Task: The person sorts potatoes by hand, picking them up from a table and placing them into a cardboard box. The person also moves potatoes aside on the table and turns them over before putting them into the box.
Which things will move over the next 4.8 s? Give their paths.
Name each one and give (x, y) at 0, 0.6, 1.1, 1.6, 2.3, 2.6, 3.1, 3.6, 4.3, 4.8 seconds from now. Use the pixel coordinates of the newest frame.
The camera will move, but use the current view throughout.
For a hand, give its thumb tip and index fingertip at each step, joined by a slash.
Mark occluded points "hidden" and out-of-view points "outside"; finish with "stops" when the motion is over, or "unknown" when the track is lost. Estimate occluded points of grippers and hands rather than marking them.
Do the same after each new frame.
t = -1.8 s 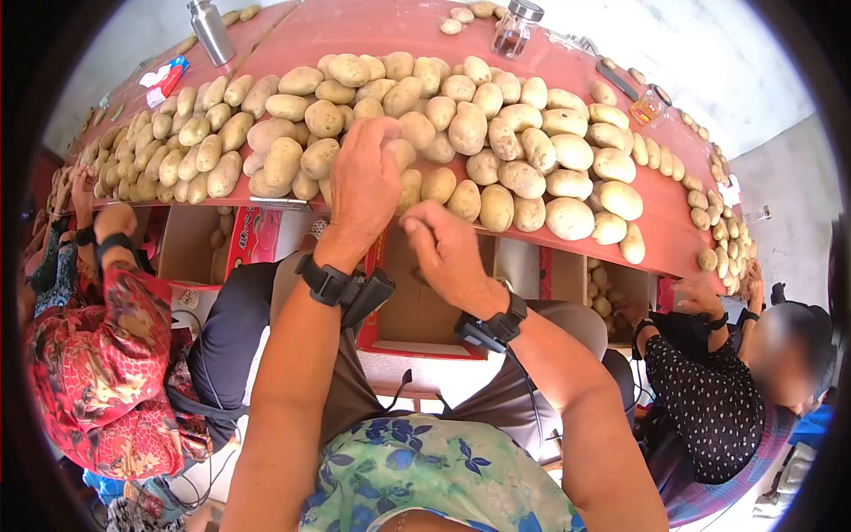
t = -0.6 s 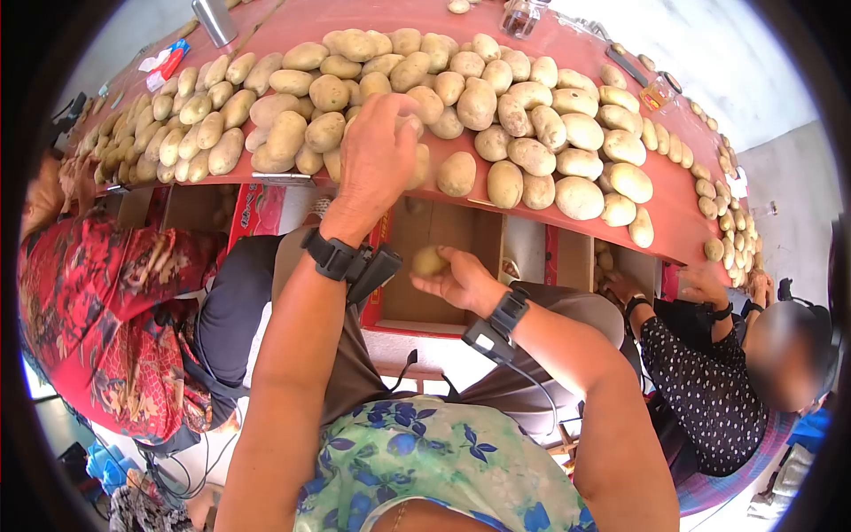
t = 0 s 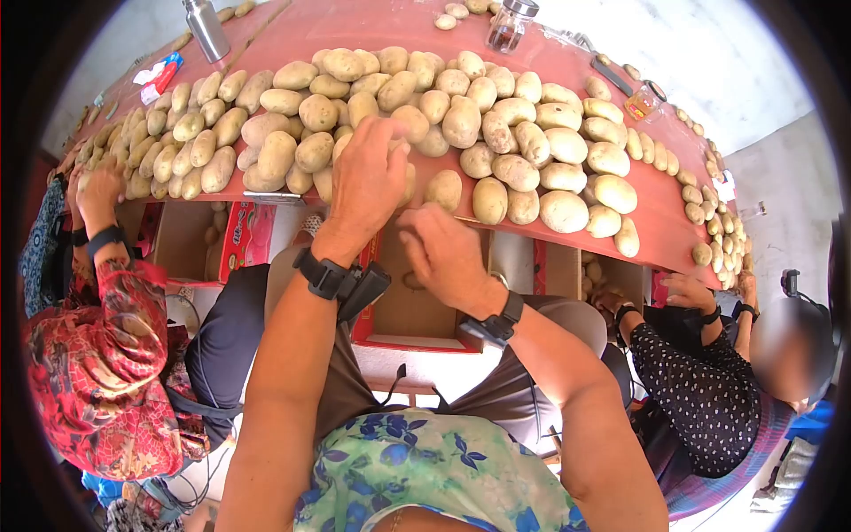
yellow oval potato: (443, 190) (412, 247) hidden hidden hidden hidden hidden hidden hidden hidden
blemished oblong potato: (499, 132) (499, 132) (499, 132) (514, 132) (410, 272) hidden hidden hidden hidden hidden
pale oblong potato: (532, 142) (532, 142) (532, 142) (532, 142) (532, 142) (532, 142) (532, 142) (533, 142) (436, 262) hidden
left hand: (401, 148)/(402, 131) (395, 141)/(399, 124) (392, 139)/(399, 126) (412, 148)/(417, 136) (392, 139)/(397, 126) (395, 140)/(400, 126) (416, 153)/(415, 141) (427, 162)/(432, 151) (408, 139)/(411, 128) (392, 136)/(395, 126)
right hand: (405, 245)/(405, 222) (421, 237)/(416, 223) (389, 248)/(385, 241) (495, 147)/(498, 121) (419, 260)/(410, 261) (403, 238)/(394, 239) (464, 184)/(470, 158) (504, 180)/(516, 147) (437, 240)/(433, 242) (416, 250)/(410, 251)

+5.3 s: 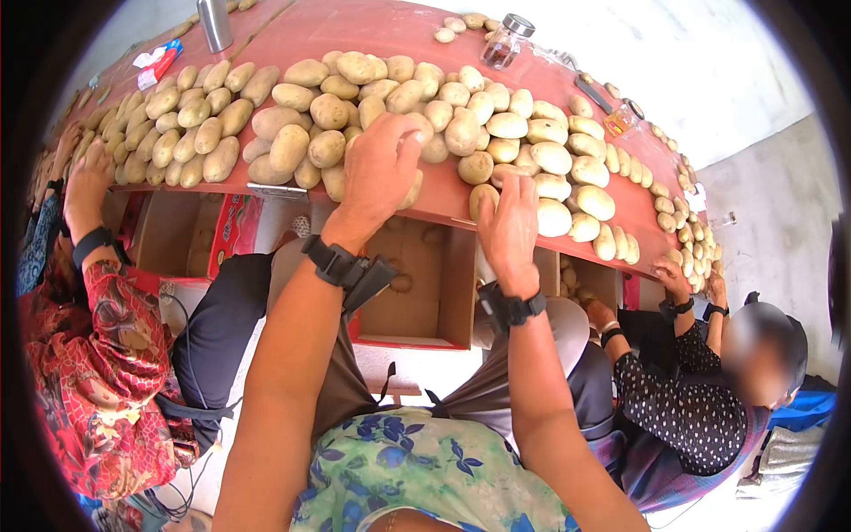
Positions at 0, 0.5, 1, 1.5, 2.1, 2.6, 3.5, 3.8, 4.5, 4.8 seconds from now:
round tan potato: (476, 166) (474, 165) (431, 258) hidden hidden hidden hidden hidden hidden hidden
yellow oval potato: (481, 202) (481, 202) (481, 202) (481, 202) (481, 202) (482, 202) (397, 273) hidden hidden hidden
speckled pale potato: (516, 208) (516, 208) (516, 208) (516, 208) (516, 208) (516, 208) (516, 208) (516, 208) (482, 240) (407, 285)
right hand: (482, 195)/(497, 177) (472, 179)/(485, 157) (447, 244)/(425, 241) (448, 258)/(444, 257) (464, 218)/(479, 193) (480, 215)/(488, 190) (405, 272)/(398, 268) (446, 229)/(455, 211) (488, 226)/(483, 229) (419, 266)/(409, 272)

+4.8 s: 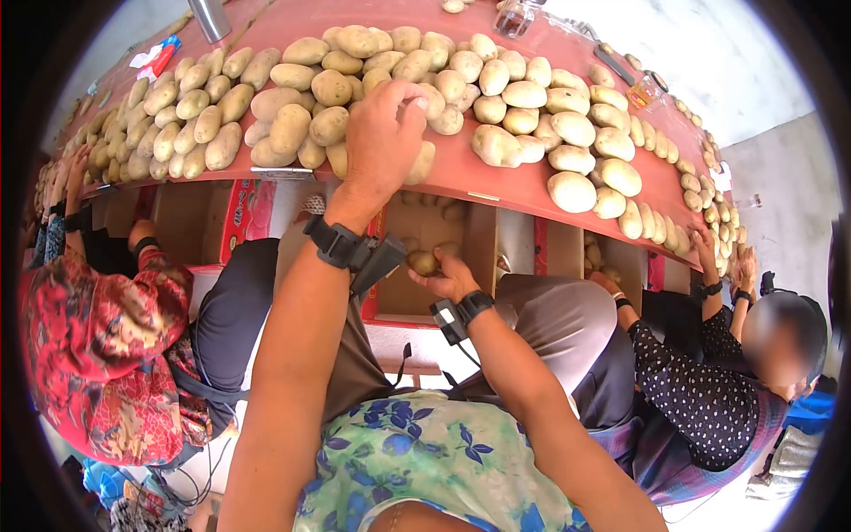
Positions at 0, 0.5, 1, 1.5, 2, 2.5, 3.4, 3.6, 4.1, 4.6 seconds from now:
speckled pale potato: (423, 262) (447, 253) (447, 253) hidden hidden hidden hidden hidden hidden hidden
large knobby potato: (496, 146) (496, 146) (496, 157) (423, 243) hidden hidden hidden hidden hidden hidden
yellow oblong potato: (420, 161) (420, 161) (420, 161) (420, 161) (411, 165) (440, 212) hidden hidden hidden hidden
tan oval potato: hidden hidden hidden (417, 124) hidden hidden (452, 171) (454, 176) (446, 252) hidden
left hand: (420, 99)/(420, 94) (421, 101)/(423, 95) (422, 104)/(422, 97) (409, 93)/(412, 90) (412, 103)/(416, 99) (421, 136)/(426, 128) (417, 129)/(424, 123) (441, 170)/(449, 161) (436, 132)/(438, 128) (449, 140)/(436, 145)
right hand: (436, 242)/(426, 248) (455, 196)/(467, 174) (481, 173)/(516, 150) (420, 225)/(417, 225) (408, 186)/(423, 141) (438, 215)/(439, 197) (471, 170)/(430, 188) (478, 165)/(436, 178) (457, 240)/(445, 242) (414, 234)/(410, 238)

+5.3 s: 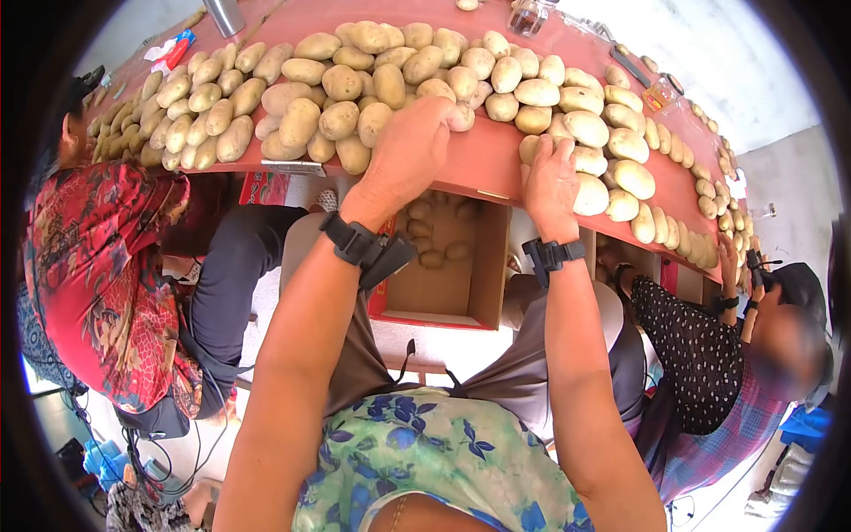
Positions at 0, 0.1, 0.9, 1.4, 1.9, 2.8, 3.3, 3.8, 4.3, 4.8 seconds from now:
small pinkish potato: (531, 149) (528, 151) (428, 255) hidden hidden hidden hidden hidden hidden hidden
round tan potato: (435, 93) (435, 93) (435, 93) (435, 93) (433, 92) (436, 232) hidden hidden hidden hidden
tan oval potato: (375, 122) (375, 122) (375, 122) (375, 122) (375, 122) (375, 122) (375, 122) (375, 122) (385, 123) (438, 217)
left hand: (439, 121)/(451, 121) (439, 116)/(452, 115) (424, 105)/(444, 101) (419, 87)/(427, 85) (370, 77)/(374, 100) (365, 72)/(371, 102) (371, 72)/(378, 99) (360, 103)/(354, 101) (395, 146)/(385, 105) (419, 205)/(438, 208)
right hand: (528, 169)/(546, 138) (530, 163)/(547, 139) (431, 256)/(431, 241) (407, 240)/(399, 240) (434, 134)/(453, 94) (453, 210)/(431, 220) (411, 236)/(410, 232) (411, 277)/(408, 270) (460, 222)/(456, 202) (498, 165)/(495, 150)

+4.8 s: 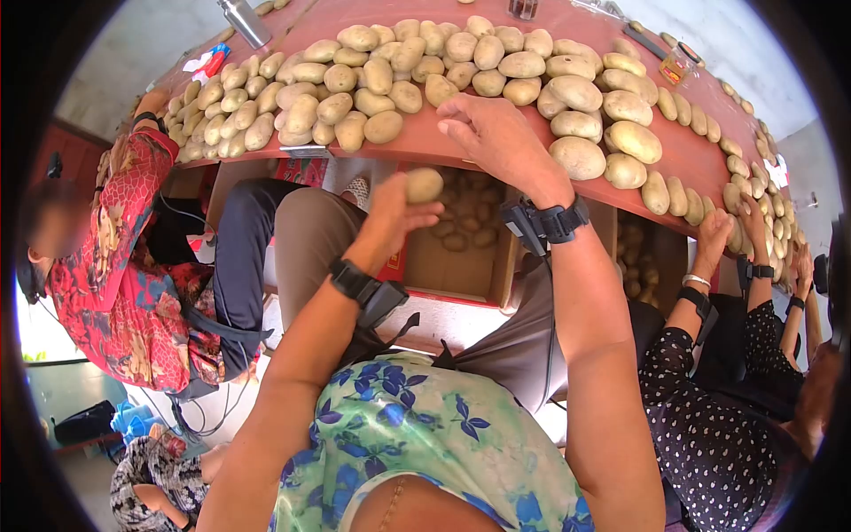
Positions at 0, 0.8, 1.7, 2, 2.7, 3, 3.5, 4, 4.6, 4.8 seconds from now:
tan oval potato: (383, 126) (383, 126) (395, 135) (454, 198) hidden hidden hidden hidden hidden hidden
yellow oval potato: (351, 130) (351, 130) (351, 130) (351, 130) (351, 130) (354, 125) (381, 149) hidden hidden hidden
speckled round potato: (335, 108) (335, 108) (335, 108) (335, 108) (335, 108) (335, 108) (335, 108) (335, 108) (335, 108) (354, 124)
left hand: (402, 174)/(425, 178) (440, 202)/(441, 200) (406, 156)/(392, 120) (461, 202)/(444, 182) (396, 155)/(380, 133) (352, 121)/(323, 84) (369, 133)/(383, 146) (424, 223)/(422, 215) (386, 146)/(372, 124) (372, 143)/(354, 111)
right hand: (449, 125)/(450, 113) (456, 123)/(464, 120) (474, 115)/(489, 114) (478, 115)/(488, 112) (471, 131)/(480, 125) (469, 130)/(478, 124) (464, 120)/(478, 116) (461, 125)/(470, 121) (459, 134)/(469, 132) (464, 137)/(475, 135)

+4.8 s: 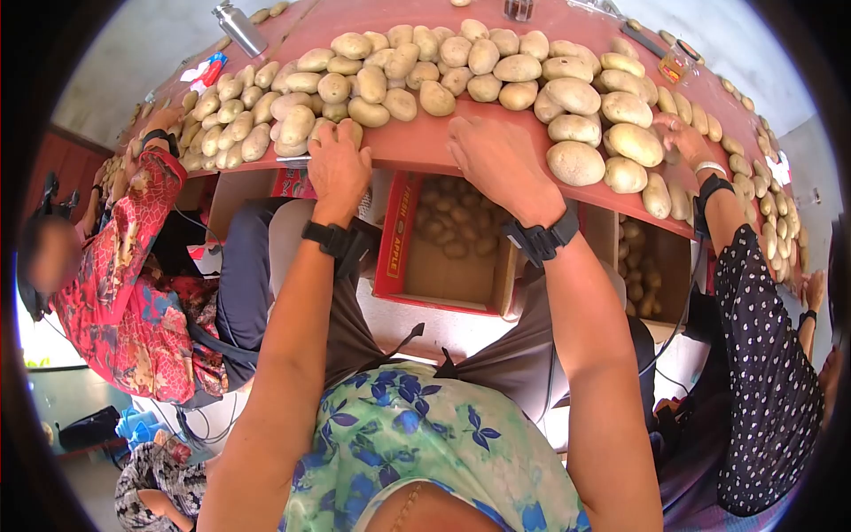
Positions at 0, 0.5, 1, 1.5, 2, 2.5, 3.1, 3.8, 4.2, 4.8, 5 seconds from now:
speckled round potato: (347, 133) (384, 170) hidden hidden hidden hidden hidden hidden hidden hidden hidden
large oblong potato: (296, 125) (296, 125) (296, 125) (298, 119) (329, 127) (465, 235) hidden hidden hidden hidden hidden
small tan potato: (320, 132) (320, 132) (320, 132) (320, 132) (320, 132) (320, 132) (320, 132) (418, 201) hidden hidden hidden
left hand: (365, 152)/(347, 120) (380, 158)/(367, 145) (422, 218)/(419, 205) (322, 130)/(298, 109) (346, 133)/(324, 109) (465, 257)/(469, 235) (386, 159)/(374, 137) (425, 217)/(415, 185) (409, 239)/(415, 225) (431, 252)/(430, 235) (441, 242)/(443, 224)

